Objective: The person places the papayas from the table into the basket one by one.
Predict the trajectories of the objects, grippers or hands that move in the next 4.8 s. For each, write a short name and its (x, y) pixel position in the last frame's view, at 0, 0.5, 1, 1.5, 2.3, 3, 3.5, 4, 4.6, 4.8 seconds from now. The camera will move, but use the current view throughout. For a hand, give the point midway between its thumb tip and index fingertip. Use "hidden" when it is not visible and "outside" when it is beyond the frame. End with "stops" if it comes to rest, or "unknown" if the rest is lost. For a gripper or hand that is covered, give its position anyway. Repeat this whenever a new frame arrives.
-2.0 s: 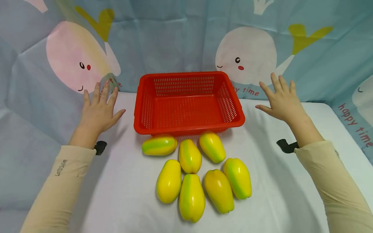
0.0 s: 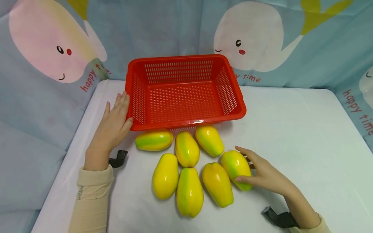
yellow papaya with green stripe: (237, 170) (238, 167) (242, 160) (242, 150) (236, 131) (231, 117) (225, 105) (220, 94) (211, 94) (209, 97)
right hand: (232, 164) (234, 162) (239, 154) (240, 145) (235, 127) (230, 111) (225, 97) (220, 86) (208, 86) (205, 91)

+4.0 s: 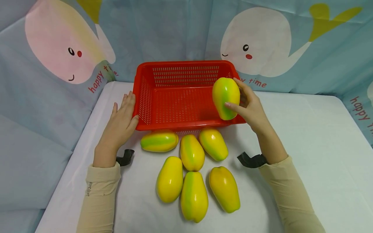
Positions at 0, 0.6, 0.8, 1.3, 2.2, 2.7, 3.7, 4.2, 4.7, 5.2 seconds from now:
yellow papaya with green stripe: (226, 98) (217, 98) (215, 102) (214, 104) (209, 110) stops
right hand: (227, 91) (214, 91) (211, 95) (209, 99) (209, 100) (211, 96) (224, 118) (230, 142) (223, 157) (223, 162)

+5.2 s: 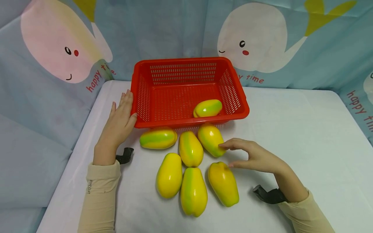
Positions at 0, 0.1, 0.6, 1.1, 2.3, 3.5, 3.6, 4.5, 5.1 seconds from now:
golden yellow papaya: (223, 184) (223, 184) (223, 184) (223, 186) (221, 188) (222, 182) (222, 181) (222, 177) (221, 167)
right hand: (221, 158) (221, 160) (219, 170) (217, 175) (214, 180) (216, 176) (216, 176) (217, 171) (218, 161)

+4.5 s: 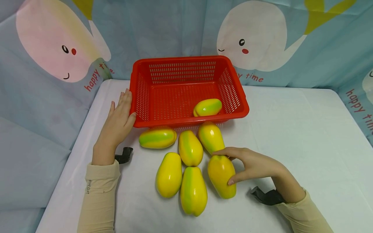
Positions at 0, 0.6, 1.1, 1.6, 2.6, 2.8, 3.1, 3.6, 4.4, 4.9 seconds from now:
golden yellow papaya: (222, 176) (220, 166) (215, 157) (210, 146) (195, 119) (194, 112) (192, 104) (190, 97) (185, 98) (184, 102)
right hand: (217, 170) (218, 160) (214, 150) (209, 140) (197, 112) (197, 105) (199, 96) (197, 90) (187, 92) (184, 97)

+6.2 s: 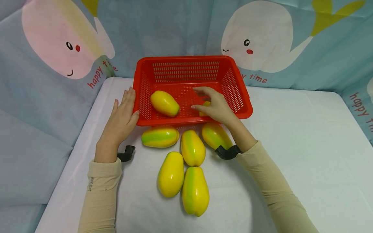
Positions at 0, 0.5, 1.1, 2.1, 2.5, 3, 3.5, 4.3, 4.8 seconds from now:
yellow papaya with green stripe: (195, 191) (195, 191) (195, 191) (195, 191) (194, 190) (192, 190) (189, 190) stops
right hand: (189, 97) (192, 99) (202, 114) (199, 183) (193, 194) (190, 198) (186, 196) (184, 198) (186, 194)

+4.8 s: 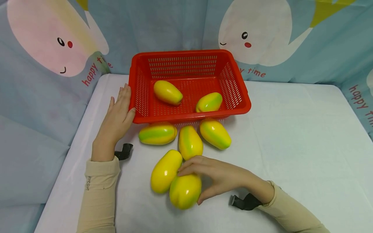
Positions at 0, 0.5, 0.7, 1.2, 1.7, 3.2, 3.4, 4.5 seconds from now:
yellow papaya with green stripe: (185, 190) (188, 178) (190, 173) (196, 162) (204, 146) (191, 97) (189, 96) (182, 107)
right hand: (184, 192) (188, 180) (190, 175) (197, 164) (205, 148) (190, 98) (188, 96) (183, 103)

